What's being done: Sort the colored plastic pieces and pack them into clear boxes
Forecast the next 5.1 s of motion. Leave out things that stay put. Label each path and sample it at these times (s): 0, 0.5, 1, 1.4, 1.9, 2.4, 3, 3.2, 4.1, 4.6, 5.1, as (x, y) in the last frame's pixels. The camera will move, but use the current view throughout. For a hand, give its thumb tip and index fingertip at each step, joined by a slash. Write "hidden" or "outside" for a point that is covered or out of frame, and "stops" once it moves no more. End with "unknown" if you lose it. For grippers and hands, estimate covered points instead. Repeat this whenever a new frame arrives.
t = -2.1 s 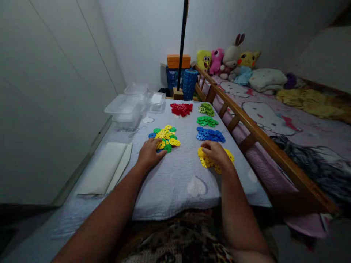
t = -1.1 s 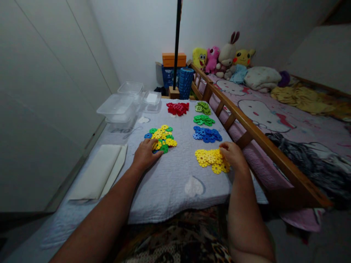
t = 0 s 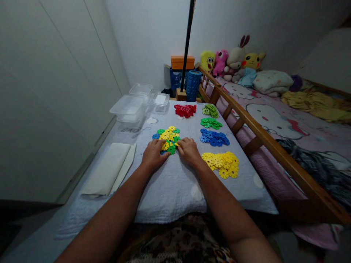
yellow plastic flower disc: (177, 145) (179, 146) (210, 146) (229, 155) (230, 157) hidden hidden hidden hidden hidden hidden
yellow plastic flower disc: hidden hidden (180, 146) (180, 146) (180, 146) (180, 146) (179, 146) (179, 147) (206, 155) (205, 158) hidden
right hand: (178, 147)/(175, 145) (180, 148)/(177, 147) (211, 146)/(208, 143) (231, 155)/(228, 153) (234, 158)/(230, 156) (227, 152)/(223, 149) (178, 148)/(177, 146) (179, 149)/(177, 148) (207, 154)/(205, 155) (203, 152)/(200, 151) (179, 154)/(179, 150)

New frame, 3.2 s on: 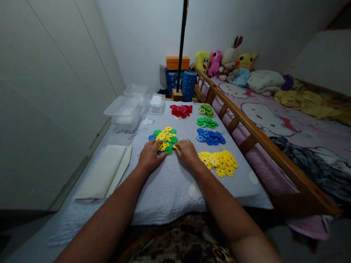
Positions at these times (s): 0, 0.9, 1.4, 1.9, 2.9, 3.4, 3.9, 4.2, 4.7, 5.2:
yellow plastic flower disc: (175, 147) (203, 154) (202, 157) hidden hidden hidden hidden hidden hidden hidden
yellow plastic flower disc: hidden (180, 150) (180, 150) (178, 150) (205, 154) (205, 156) hidden hidden hidden hidden
right hand: (176, 149)/(174, 148) (204, 153)/(202, 154) (200, 151)/(197, 150) (176, 154)/(176, 150) (207, 153)/(204, 155) (208, 152)/(205, 154) (175, 150)/(173, 146) (168, 149)/(169, 143) (168, 149)/(165, 141) (170, 149)/(166, 142)

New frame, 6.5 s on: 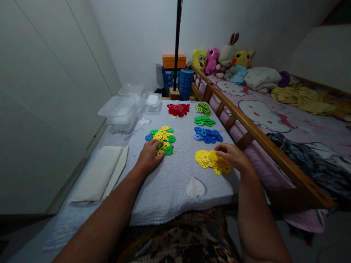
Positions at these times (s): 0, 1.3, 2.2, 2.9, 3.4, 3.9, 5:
yellow plastic flower disc: (161, 152) (157, 152) (202, 152) (210, 155) hidden hidden hidden
green plastic flower disc: (169, 151) (169, 151) (169, 151) (169, 151) (169, 151) (167, 150) (208, 120)
left hand: (164, 153)/(164, 145) (153, 147)/(159, 140) (157, 149)/(160, 143) (158, 149)/(160, 144) (158, 149)/(161, 143) (158, 148)/(161, 143) (164, 151)/(163, 144)
right hand: (216, 153)/(214, 153) (159, 154)/(158, 150) (203, 149)/(202, 150) (214, 155)/(211, 155) (186, 147)/(184, 146) (167, 152)/(165, 147) (208, 119)/(209, 118)

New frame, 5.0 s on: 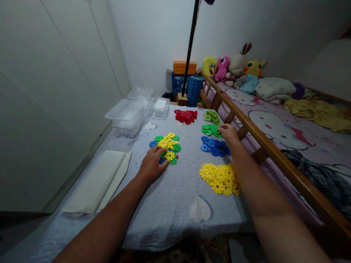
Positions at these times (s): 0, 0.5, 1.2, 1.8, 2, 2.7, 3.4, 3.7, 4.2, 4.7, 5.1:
green plastic flower disc: (177, 148) (177, 148) (177, 148) (177, 148) (177, 148) (210, 129) (214, 129) (215, 129) hidden hidden hidden
yellow plastic flower disc: hidden hidden hidden hidden hidden (171, 136) (171, 136) (171, 136) (171, 136) (173, 135) (193, 140)
left hand: (168, 161)/(168, 152) (167, 160)/(167, 152) (168, 159)/(167, 151) (165, 153)/(157, 139) (163, 143)/(160, 136) (164, 142)/(163, 137) (165, 143)/(164, 138) (164, 142)/(163, 138) (157, 140)/(159, 135) (160, 141)/(161, 137) (161, 141)/(162, 138)

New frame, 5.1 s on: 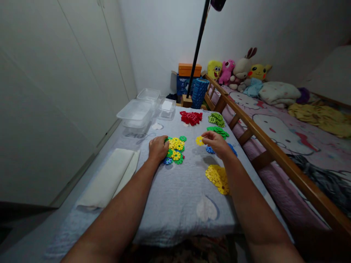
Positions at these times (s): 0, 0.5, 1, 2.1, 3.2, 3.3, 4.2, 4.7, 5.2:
yellow plastic flower disc: (200, 141) (228, 171) (231, 173) hidden hidden hidden hidden hidden hidden
yellow plastic flower disc: (176, 156) (176, 156) (176, 156) (174, 154) (228, 171) (227, 172) hidden hidden hidden
yellow plastic flower disc: hidden hidden hidden hidden (176, 156) (176, 156) (176, 155) (183, 157) (233, 172)
left hand: (168, 142)/(169, 138) (168, 141)/(170, 139) (165, 142)/(166, 139) (164, 143)/(167, 140) (172, 164)/(168, 149) (171, 164)/(168, 149) stops
right hand: (201, 140)/(202, 138) (231, 168)/(228, 166) (234, 172)/(230, 171) (171, 158)/(173, 152) (222, 174)/(220, 167) (223, 176)/(220, 168) (175, 160)/(176, 151) (183, 161)/(183, 153) (227, 174)/(223, 166)

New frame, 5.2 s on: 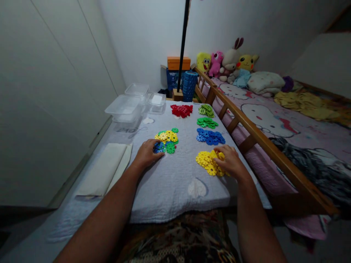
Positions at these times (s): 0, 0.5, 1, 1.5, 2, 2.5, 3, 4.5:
green plastic flower disc: (171, 148) (171, 148) (169, 147) (169, 145) (205, 121) (207, 120) (206, 121) hidden
green plastic flower disc: (175, 131) (175, 131) (175, 131) (175, 131) (175, 131) (175, 131) (175, 131) (193, 119)
right hand: (215, 158)/(212, 151) (203, 155)/(201, 147) (172, 151)/(170, 146) (172, 147)/(170, 148) (204, 121)/(206, 119) (208, 119)/(208, 118) (206, 118)/(205, 117) (194, 121)/(193, 119)

